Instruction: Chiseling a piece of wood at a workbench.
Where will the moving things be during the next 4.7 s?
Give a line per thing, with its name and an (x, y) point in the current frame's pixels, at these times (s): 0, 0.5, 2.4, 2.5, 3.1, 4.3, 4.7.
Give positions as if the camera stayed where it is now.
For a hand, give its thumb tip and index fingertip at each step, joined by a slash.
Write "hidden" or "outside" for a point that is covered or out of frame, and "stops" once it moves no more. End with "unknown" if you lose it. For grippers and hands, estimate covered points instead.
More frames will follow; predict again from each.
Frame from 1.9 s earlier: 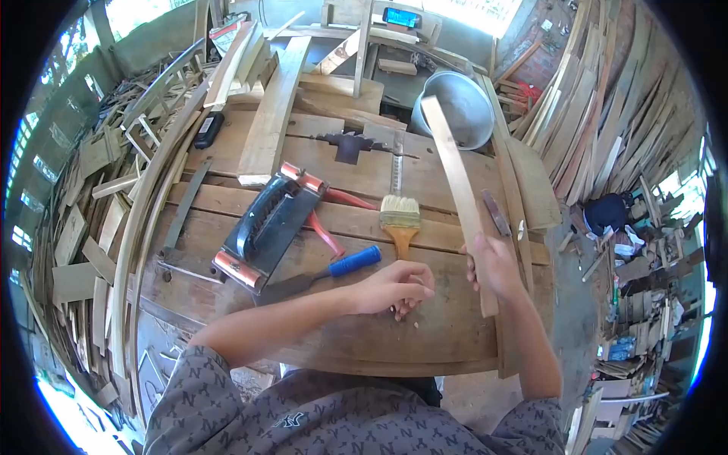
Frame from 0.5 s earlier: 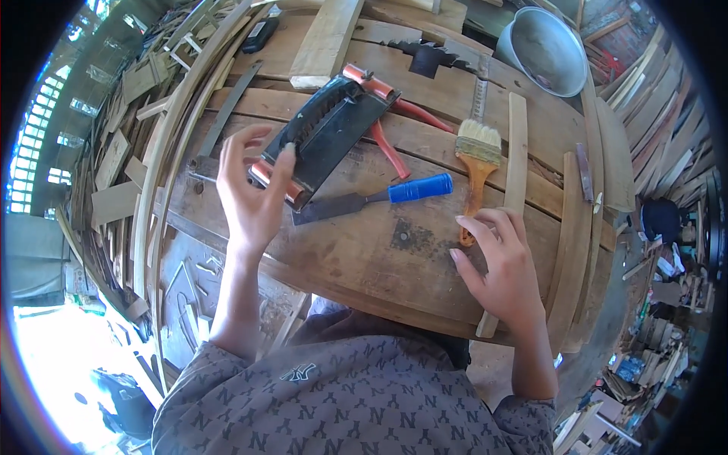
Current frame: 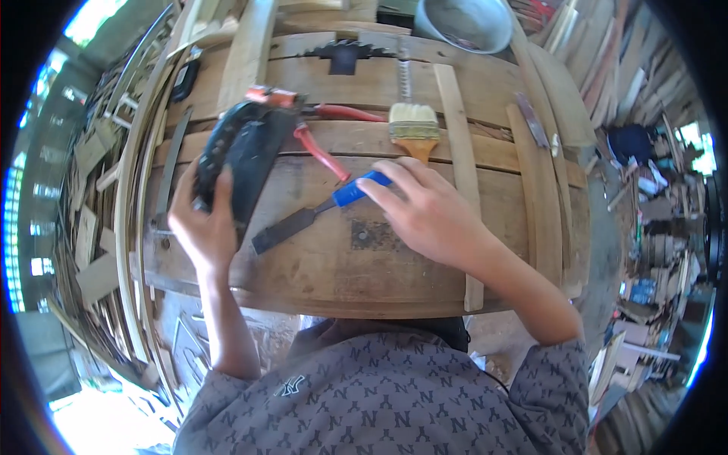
black hand sander with copper clamps: (241, 162) (173, 174) stops
blue-handled chisel: (328, 205) (349, 186) (469, 50) (469, 50) (474, 47) (494, 51) (500, 51)
left hand: (223, 172)/(205, 158) (156, 184)/(142, 179) (501, 33)/(479, 48) (501, 30)/(479, 46) (499, 21)/(479, 38) (530, 27)/(515, 51) (537, 28)/(522, 48)
right hand: (391, 211)/(372, 184) (401, 179)/(406, 168) (468, 272)/(469, 235) stops

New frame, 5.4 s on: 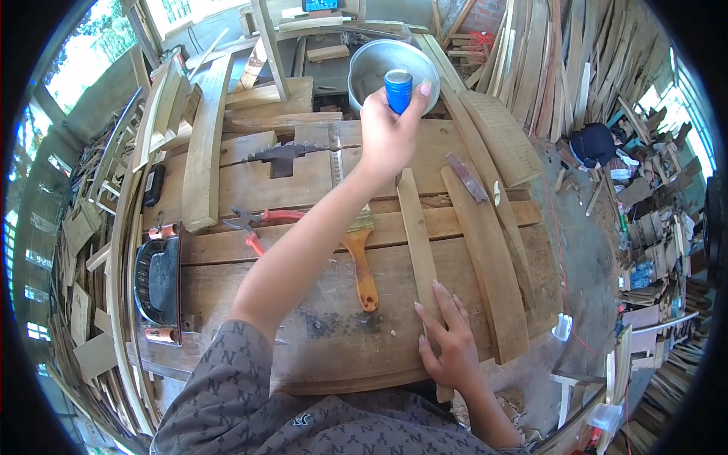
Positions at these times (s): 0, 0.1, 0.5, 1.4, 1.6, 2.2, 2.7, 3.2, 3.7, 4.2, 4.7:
blue-handled chisel: (397, 127) (397, 128) (404, 127) (415, 129) (421, 125) (432, 124) (424, 123) (405, 128) (405, 129) (406, 138) (400, 131)
left hand: (427, 87)/(412, 119) (428, 87)/(413, 119) (433, 91)/(416, 122) (450, 92)/(425, 120) (456, 93)/(430, 118) (470, 104)/(449, 121) (458, 96)/(438, 117) (427, 88)/(411, 120) (429, 87)/(417, 117) (432, 81)/(422, 109) (419, 74)/(414, 97)

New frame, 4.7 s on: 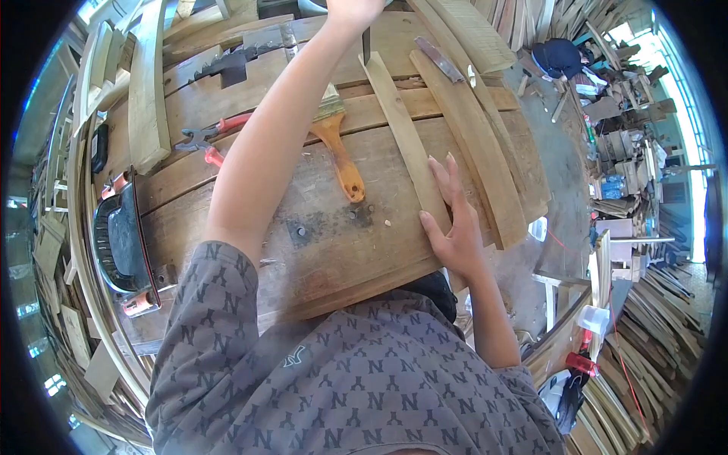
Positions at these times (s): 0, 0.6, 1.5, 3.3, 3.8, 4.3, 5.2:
wide curved wooden plank: (480, 142) (480, 142) (480, 142) (480, 142) (480, 142) (480, 142) (465, 130)
right hand: (428, 215)/(449, 155) (423, 212)/(439, 154) (420, 219)/(426, 167) unknown

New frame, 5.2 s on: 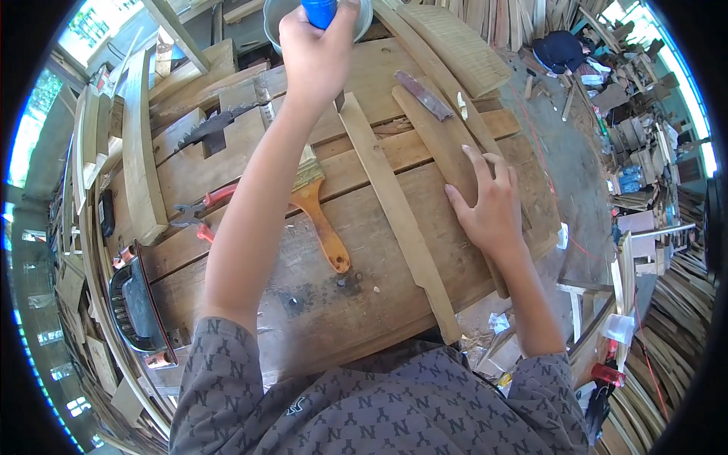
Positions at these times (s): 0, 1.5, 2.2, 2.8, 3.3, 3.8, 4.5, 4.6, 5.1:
blue-handled chisel: (329, 48) (331, 50) (326, 48) (334, 50) (348, 51) (355, 53) (348, 56) (354, 53) (355, 51)
wide curved wooden plank: (461, 171) (418, 163) (416, 176) (413, 172) (518, 38) (507, 39) (439, 44) (460, 19) outside
left hand: outside/(353, 28) outside/(354, 23) outside/(347, 24) outside/(343, 34) (370, 15)/(356, 33) (380, 18)/(367, 35) stops
right hand: (455, 189)/(472, 148) (404, 180)/(422, 134) (398, 182)/(417, 139) (398, 184)/(423, 133) (503, 45)/outside (455, 28)/outside (411, 40)/outside (422, 21)/outside outside

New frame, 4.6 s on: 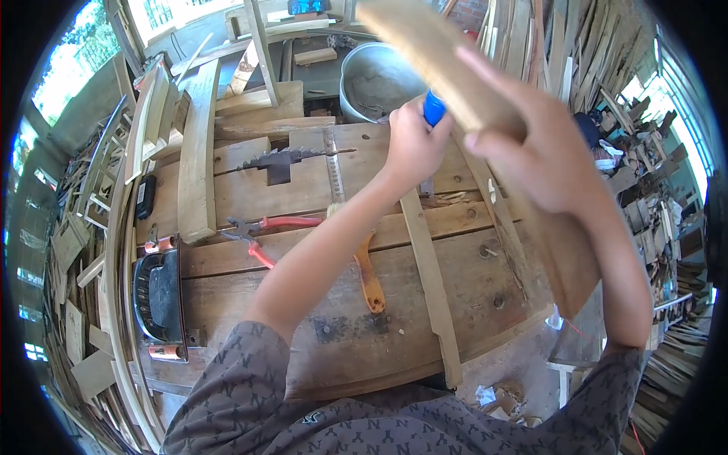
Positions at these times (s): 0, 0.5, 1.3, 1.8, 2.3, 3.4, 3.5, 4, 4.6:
blue-handled chisel: (422, 136) (422, 135) (416, 138) (416, 146) (410, 151) (415, 126) (422, 131) (423, 131) (400, 121)
wide curved wooden plank: (512, 142) (531, 124) (502, 179) (507, 184) (502, 175) (505, 156) (534, 154) (530, 201) (436, 234)
left hand: (450, 112)/(438, 122) (446, 111)/(435, 121) (443, 108)/(433, 119) (447, 104)/(437, 109) (439, 119)/(438, 109) (441, 115)/(437, 123) (447, 115)/(438, 127) (449, 114)/(432, 129) (421, 90)/(408, 112)
right hand: (488, 136)/(466, 52) (494, 111)/(478, 23) (464, 133)/(457, 88) (482, 162)/(479, 52) (465, 138)/(454, 65) (497, 121)/(480, 46) (484, 128)/(470, 64) (507, 171)/(523, 97) (419, 234)/(456, 181)

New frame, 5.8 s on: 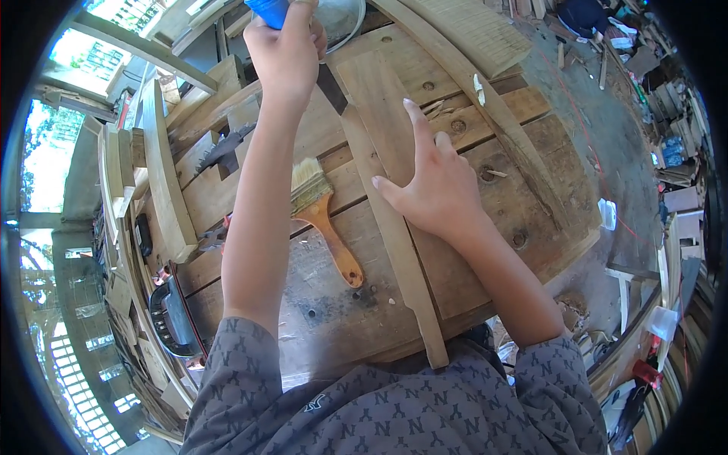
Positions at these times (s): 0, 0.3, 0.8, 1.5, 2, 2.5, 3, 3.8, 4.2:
blue-handled chisel: (301, 48) (301, 47) (305, 47) (327, 50) (331, 46) (316, 45) (305, 48) stops
wide curved wooden plank: (409, 171) (409, 170) (413, 172) (495, 12) (501, 19) (440, 129) (419, 161) (416, 161) hidden
left hand: outside/(295, 30) outside/(293, 32) outside/(305, 33) (354, 14)/(341, 36) (358, 7)/(344, 32) (334, 3)/(329, 33) outside/(309, 29) outside/(311, 29) outside/(313, 28)
right hand: (387, 182)/(419, 105) (387, 182)/(414, 104) (390, 179)/(418, 105) outside (301, 6)/outside (402, 114)/(444, 21) (384, 163)/(426, 81) (382, 171)/(420, 89) unknown

